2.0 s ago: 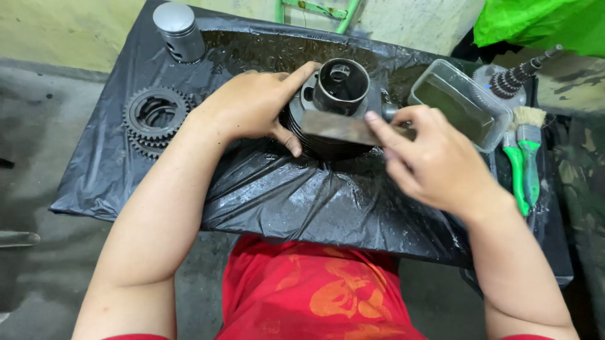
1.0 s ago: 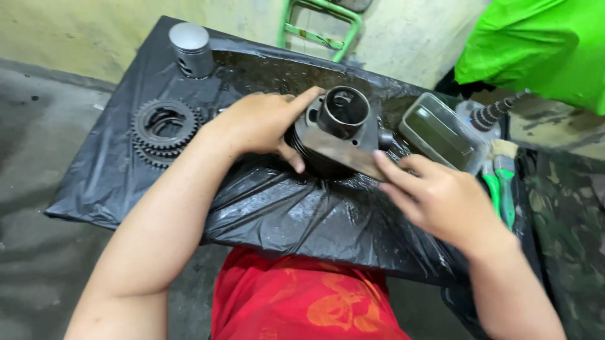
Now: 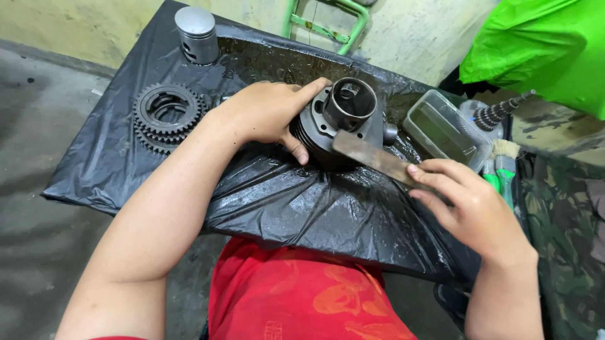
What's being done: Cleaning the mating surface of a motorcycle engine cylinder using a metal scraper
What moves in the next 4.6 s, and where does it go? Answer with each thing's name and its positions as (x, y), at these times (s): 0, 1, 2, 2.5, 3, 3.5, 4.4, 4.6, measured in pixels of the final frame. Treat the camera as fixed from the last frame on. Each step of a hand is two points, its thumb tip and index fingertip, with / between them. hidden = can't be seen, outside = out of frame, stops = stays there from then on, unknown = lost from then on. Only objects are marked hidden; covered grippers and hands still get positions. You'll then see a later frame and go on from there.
wooden-handled wire brush: (386, 163) (384, 138) (377, 143) (384, 142) (413, 125) (416, 126) (415, 131) (390, 133)
right hand: (415, 197)/(412, 178) (413, 147)/(400, 135) (418, 140)/(397, 135) (416, 139)/(403, 136) (438, 118)/(437, 122) (440, 119)/(438, 126) (433, 137)/(437, 133) (411, 147)/(413, 135)

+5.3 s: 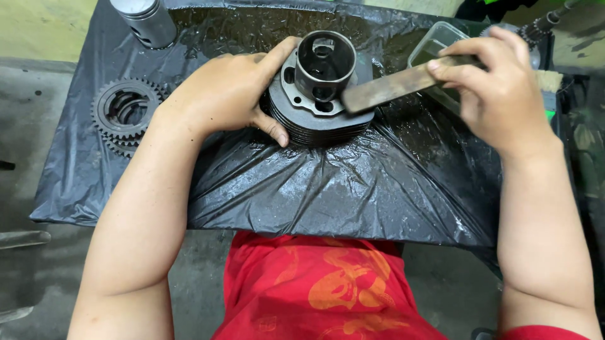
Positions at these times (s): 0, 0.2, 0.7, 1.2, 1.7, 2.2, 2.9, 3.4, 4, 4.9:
wooden-handled wire brush: (408, 81) (366, 107) (351, 119) (344, 112) (358, 116) (363, 120) (351, 132) (348, 140) (364, 138) (375, 134)
left hand: (285, 150)/(295, 39) (284, 152)/(292, 40) (282, 153)/(292, 39) (283, 151)/(293, 41) (285, 151)/(291, 40) (285, 152)/(292, 41) (281, 147)/(294, 42) (280, 137)/(295, 43) (286, 152)/(293, 41) (277, 152)/(291, 42)
right hand: (444, 73)/(435, 70) (425, 96)/(388, 95) (391, 119)/(372, 109) (391, 122)/(371, 105) (391, 133)/(386, 108) (398, 139)/(387, 118) (388, 150)/(378, 131) (384, 153)/(380, 146) (408, 145)/(395, 140) (404, 140)/(413, 130)

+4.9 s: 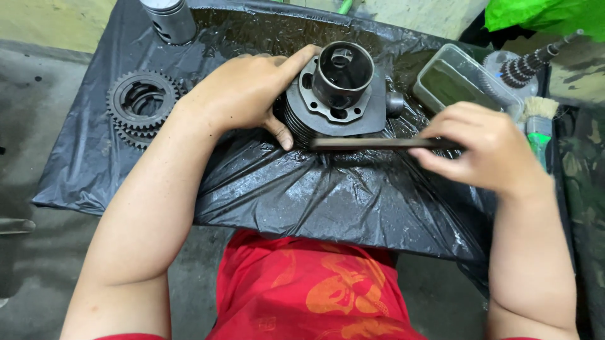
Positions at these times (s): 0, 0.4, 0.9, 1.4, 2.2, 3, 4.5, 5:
wooden-handled wire brush: (386, 144) (370, 151) (381, 147) (402, 142) (375, 150) (351, 153) (379, 145) (376, 142)
left hand: (289, 154)/(312, 49) (290, 153)/(312, 49) (288, 153)/(312, 49) (289, 152)/(312, 50) (290, 151)/(313, 49) (286, 140)/(315, 48) (289, 152)/(313, 52) (290, 151)/(314, 51)
right hand: (413, 151)/(423, 142) (399, 160)/(415, 154) (407, 152)/(420, 146) (426, 149)/(432, 140) (403, 154)/(413, 144) (374, 166)/(392, 158) (404, 149)/(426, 144) (397, 142)/(414, 131)

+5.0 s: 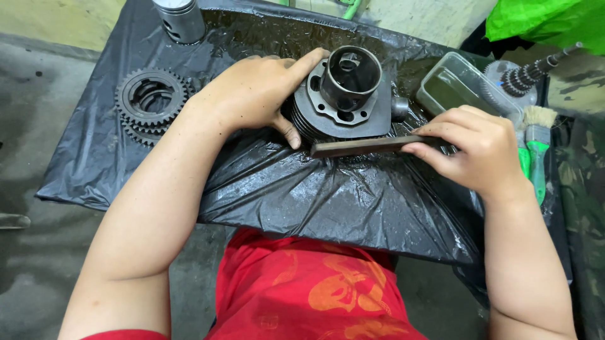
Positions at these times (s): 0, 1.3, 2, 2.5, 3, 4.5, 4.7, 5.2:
wooden-handled wire brush: (381, 144) (392, 146) (383, 143) (408, 133) (408, 133) (351, 150) (383, 151) (364, 156)
left hand: (296, 152)/(322, 54) (295, 153)/(321, 54) (295, 152)/(321, 52) (296, 153)/(321, 52) (296, 152)/(322, 54) (291, 138)/(323, 53) (298, 151)/(321, 51) (295, 145)/(321, 52)
right hand: (402, 145)/(418, 135) (412, 148)/(435, 140) (403, 144)/(425, 133) (426, 117)/(444, 109) (426, 119)/(439, 110) (376, 157)/(391, 148) (409, 155)/(425, 147) (388, 163)/(414, 163)

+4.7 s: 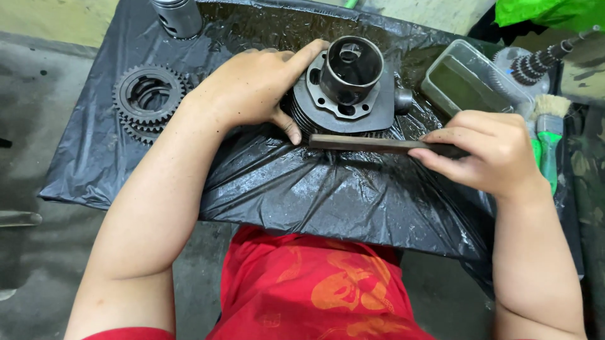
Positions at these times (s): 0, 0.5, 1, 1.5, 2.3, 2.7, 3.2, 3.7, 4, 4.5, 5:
wooden-handled wire brush: (386, 146) (366, 151) (355, 148) (383, 126) (387, 122) (394, 113) (376, 122) (378, 124) (406, 111) (386, 122) (376, 124)
left hand: (298, 147)/(320, 43) (295, 141)/(320, 44) (292, 136)/(324, 44) (297, 149)/(322, 44) stops
right hand: (412, 150)/(429, 141) (391, 158)/(418, 158) (385, 155)/(405, 151) (425, 121)/(422, 110) (409, 139)/(420, 93) (416, 125)/(422, 91) (442, 124)/(404, 95) (445, 116)/(401, 95) (464, 107)/(428, 84) (452, 116)/(407, 95) (435, 116)/(398, 99)

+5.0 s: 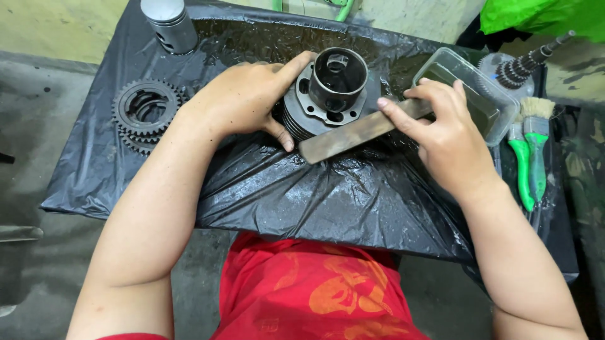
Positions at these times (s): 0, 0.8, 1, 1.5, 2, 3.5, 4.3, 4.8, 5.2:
wooden-handled wire brush: (365, 128) (384, 115) (362, 132) (367, 125) (382, 113) (365, 132) (385, 123) (374, 125) (387, 116)
right hand: (421, 119)/(383, 103) (419, 105)/(401, 86) (392, 124)/(379, 101) (399, 116)/(390, 99) (413, 104)/(403, 85) (394, 118)/(383, 104) (416, 112)/(401, 98) (403, 114)/(390, 99) (420, 107)/(402, 93)

